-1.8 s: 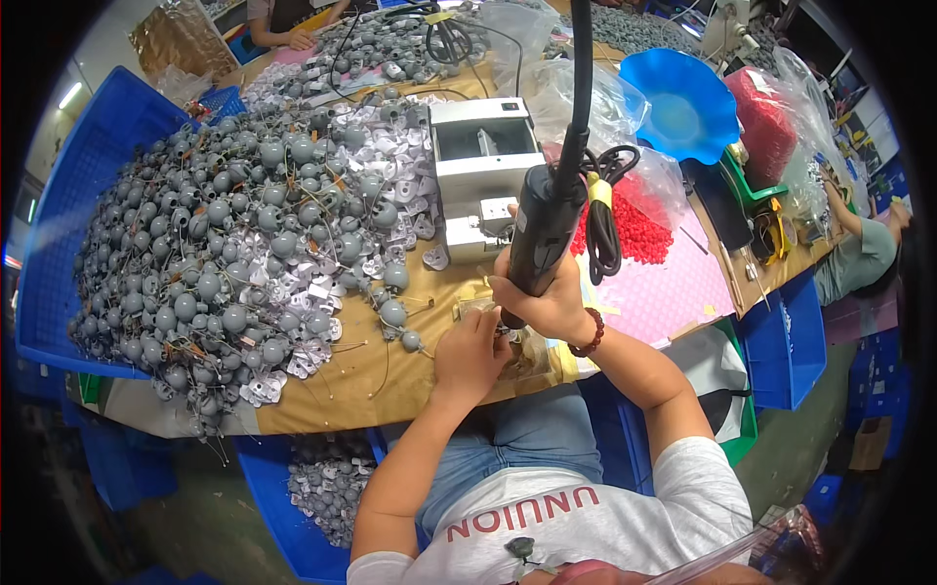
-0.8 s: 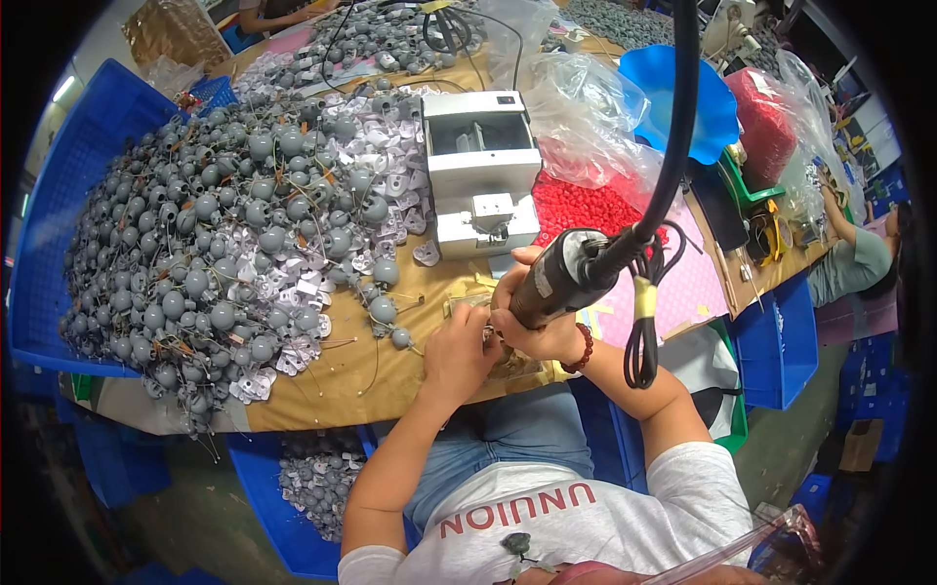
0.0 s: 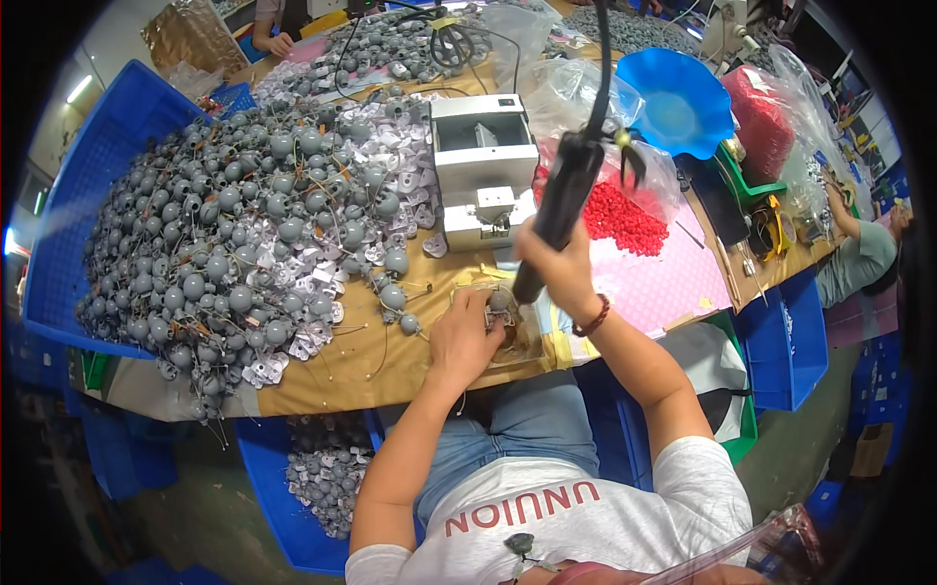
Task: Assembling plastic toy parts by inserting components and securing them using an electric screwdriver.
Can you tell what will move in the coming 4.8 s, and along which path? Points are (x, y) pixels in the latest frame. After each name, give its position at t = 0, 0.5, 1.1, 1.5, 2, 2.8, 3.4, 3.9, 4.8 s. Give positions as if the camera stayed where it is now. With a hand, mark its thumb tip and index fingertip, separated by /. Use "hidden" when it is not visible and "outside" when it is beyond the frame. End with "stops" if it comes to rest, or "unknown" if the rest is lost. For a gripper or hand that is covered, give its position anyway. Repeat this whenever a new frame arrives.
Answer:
black electric screwdriver: (558, 216) (552, 192) stops
gray ball toy part with cords: (395, 259) (395, 259) (395, 259) (395, 259) (395, 259) (395, 259) (395, 259) (383, 260) (482, 362)
white plastic toy shell: hidden hidden hidden hidden hidden (468, 352) (494, 316) stops
left hand: (495, 324)/(487, 298) (499, 329)/(492, 306) (499, 330)/(491, 307) (380, 413)/(383, 392) (437, 257)/(431, 234) (470, 368)/(465, 347) (392, 292)/(375, 273) (393, 277)/(389, 247) (488, 370)/(489, 346)
right hand: (516, 233)/(533, 189) (506, 298)/(505, 287) (494, 267)/(496, 269) (545, 301)/(538, 302) (590, 256)/(590, 250) (586, 272)/(585, 266) (508, 333)/(502, 323) (507, 333)/(501, 306) (518, 337)/(510, 326)

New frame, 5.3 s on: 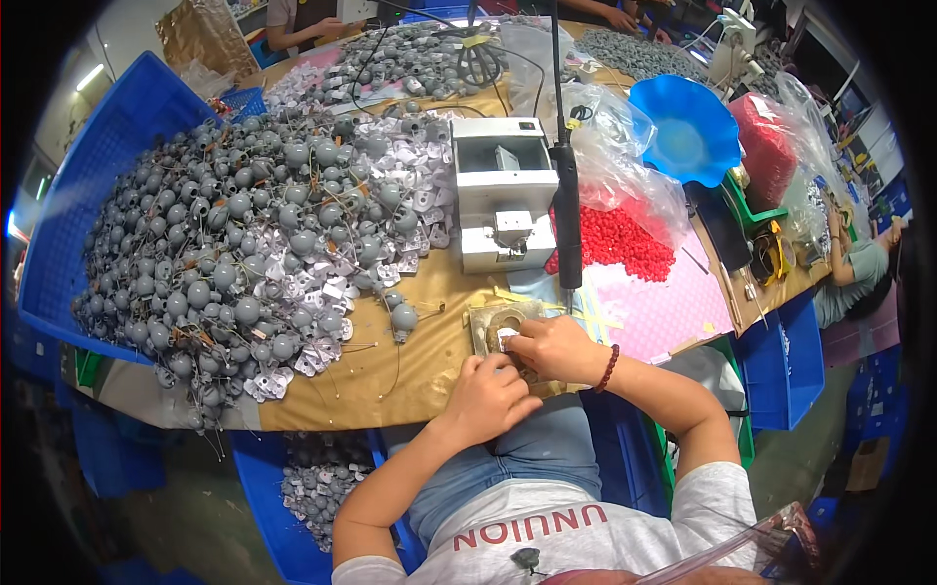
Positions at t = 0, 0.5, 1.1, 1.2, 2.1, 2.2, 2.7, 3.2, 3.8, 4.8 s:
black electric screwdriver: (567, 216) (567, 216) (567, 216) (567, 216) (567, 216) (567, 216) (567, 216) (626, 213) (525, 190) (551, 295)
gray ball toy part with cords: hidden hidden (536, 309) (529, 307) (511, 332) (512, 330) (517, 321) (511, 327) (510, 327) hidden
left hand: (514, 400)/(520, 391) (498, 369)/(502, 342) (499, 364)/(504, 343) (500, 364)/(504, 343) (499, 361)/(504, 351) (499, 360)/(504, 351) (506, 346)/(505, 322) (508, 350)/(506, 325) (507, 349)/(502, 323) (511, 353)/(502, 336)
right hand: (523, 361)/(516, 349) (540, 354)/(510, 341) (536, 325)/(530, 296) (533, 324)/(526, 294) (514, 344)/(510, 321) (515, 343)/(511, 320) (525, 320)/(524, 291) (570, 222)/(602, 184) (490, 223)/(505, 195) (501, 330)/(508, 294)

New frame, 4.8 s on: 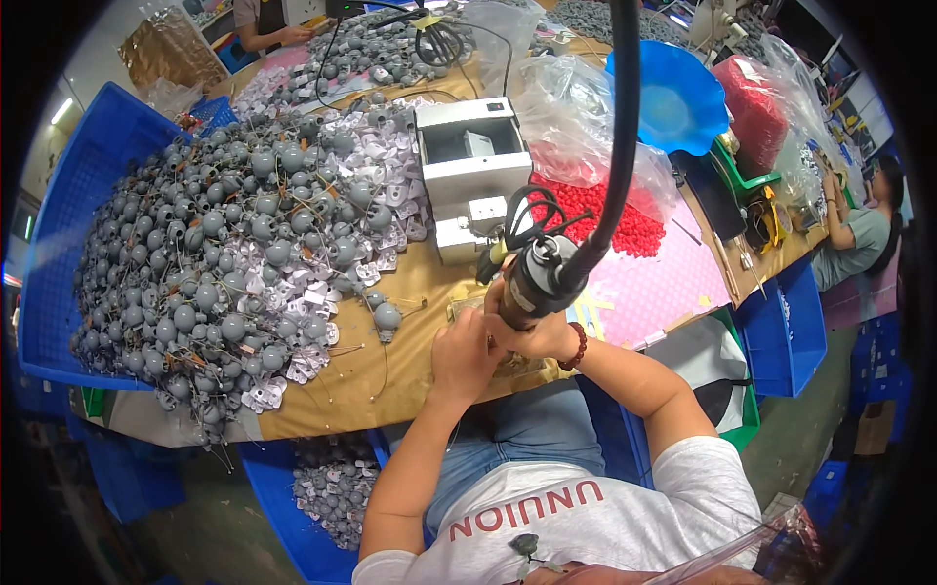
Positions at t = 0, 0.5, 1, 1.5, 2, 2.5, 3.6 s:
black electric screwdriver: (533, 284) (524, 261) (544, 199) stops
gray ball toy part with cords: hidden hidden (496, 320) (496, 320) (431, 416) hidden hidden
left hand: (499, 343)/(488, 327) (496, 339)/(485, 319) (494, 339)/(487, 314) (496, 341)/(492, 317) (431, 431)/(429, 411) (372, 287)/(374, 282) (485, 360)/(482, 337)
right hand: (482, 325)/(487, 286) (483, 303)/(490, 273) (548, 250)/(555, 222) (491, 287)/(484, 279) (557, 256)/(549, 252) (578, 254)/(574, 243) (559, 285)/(560, 278)

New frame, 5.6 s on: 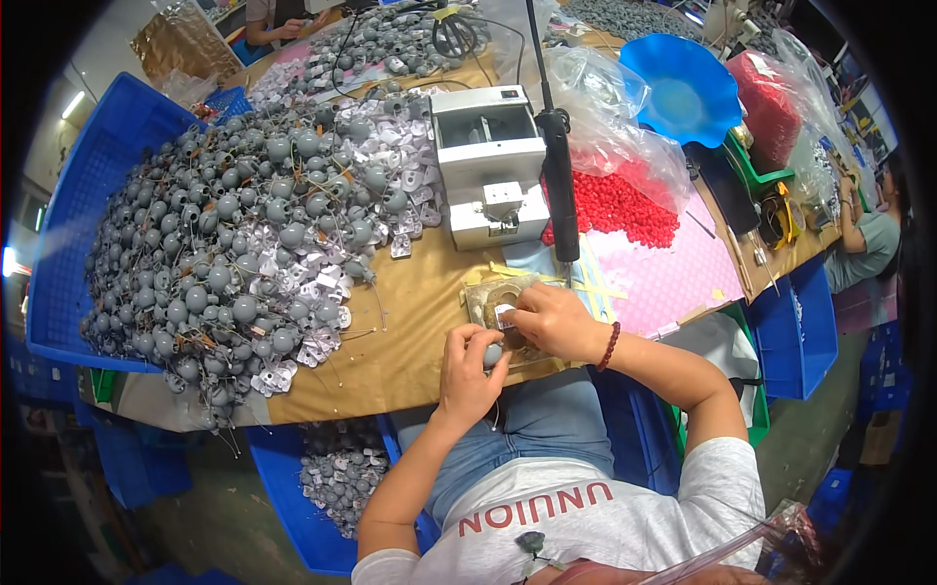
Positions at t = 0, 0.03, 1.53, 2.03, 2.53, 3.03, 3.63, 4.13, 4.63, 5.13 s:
black electric screwdriver: (559, 186) (559, 186) (559, 186) (559, 186) (559, 186) (559, 186) (558, 180) (534, 107) (525, 202) (547, 233)
gray ball toy part with cords: (492, 354) (492, 354) (570, 304) (558, 283) (510, 301) (509, 296) (509, 300) (498, 296) hidden hidden
left hand: (503, 356)/(494, 337) (504, 356)/(495, 337) (498, 345)/(503, 319) (496, 345)/(505, 319) (495, 342)/(502, 323) (499, 332)/(500, 305) (503, 324)/(500, 301) (506, 325)/(503, 300) (507, 327)/(501, 306) (505, 326)/(499, 311)
right hand: (521, 330)/(510, 320) (521, 332)/(511, 321) (564, 313)/(561, 293) (553, 294)/(545, 274) (503, 312)/(525, 301) (498, 312)/(508, 276) (546, 198)/(561, 171) (480, 145)/(501, 101) (482, 255)/(494, 179) (493, 286)/(502, 244)

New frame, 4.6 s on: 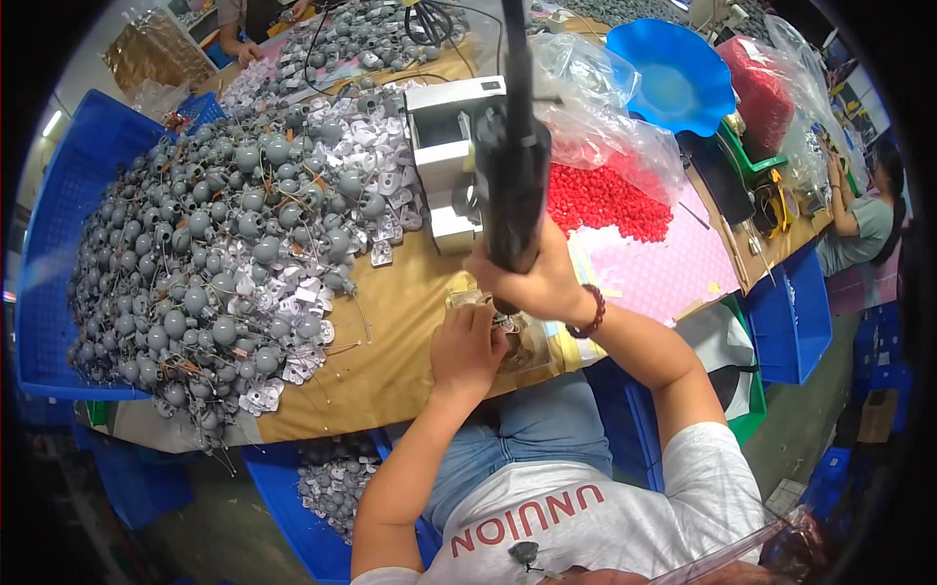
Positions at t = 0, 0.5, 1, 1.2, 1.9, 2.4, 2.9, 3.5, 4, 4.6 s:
black electric screwdriver: (511, 205) (536, 238) (536, 284) (545, 268) (575, 182) (547, 182) stops
gray ball toy part with cords: hidden hidden hidden hidden (502, 306) (494, 316) (488, 336) hidden hidden hidden
small red plastic insert: hidden hidden hidden hidden hidden hidden hidden hidden (590, 248) (554, 279)
left hand: (497, 334)/(489, 313) (494, 333)/(487, 318) (502, 333)/(490, 320) (502, 332)/(490, 322) (494, 329)/(488, 308) (495, 333)/(489, 312) (476, 363)/(469, 344) (387, 288)/(380, 271) (494, 338)/(493, 326) (362, 288)/(336, 261)
right hand: (466, 267)/(475, 181) (480, 299)/(488, 254) (475, 330)/(476, 270) (483, 323)/(485, 265) (547, 199)/(561, 181) (489, 287)/(491, 285) (512, 278)/(506, 275) (622, 233)/(626, 232) (594, 259)/(590, 249) (507, 333)/(504, 327)

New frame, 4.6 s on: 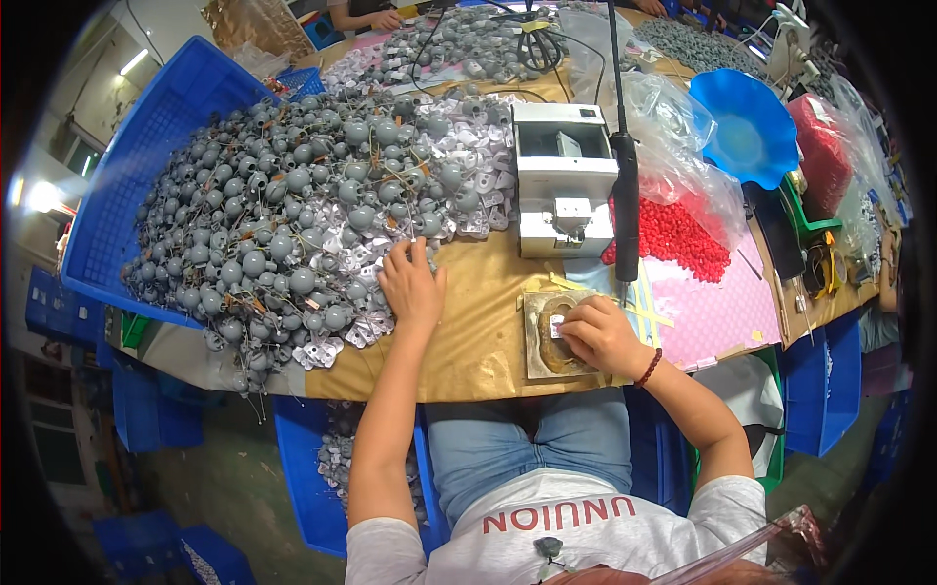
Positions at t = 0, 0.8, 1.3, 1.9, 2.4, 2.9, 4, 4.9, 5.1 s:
gray ball toy part with cords: hidden (497, 336) (444, 266) (492, 372) (502, 393) (480, 386) (431, 346) (453, 394) (450, 408)
small red plastic insert: (618, 297) (563, 327) (564, 329) (562, 329) (562, 329) hidden hidden hidden hidden
tangled bunch of gray toy parts: (410, 205) (410, 205) (416, 216) (441, 244) (425, 258) (420, 266) stops
small gray toy piece on cord: hidden hidden hidden hidden (468, 317) hidden (478, 294) (471, 330) (505, 322)
left hand: (441, 272)/(423, 242) (486, 345)/(499, 312) (449, 278)/(447, 238) (486, 367)/(506, 331) (498, 394)/(513, 363) (488, 388)/(484, 371) (413, 311)/(431, 315) (467, 386)/(463, 373) (471, 407)/(464, 390)
right hand: (567, 338)/(567, 331) (573, 339)/(568, 311) (574, 337)/(571, 309) (589, 316)/(589, 290) (571, 324)/(565, 314) (462, 325)/(440, 308) (473, 308)/(461, 284) (476, 351)/(474, 338) (502, 370)/(499, 360)

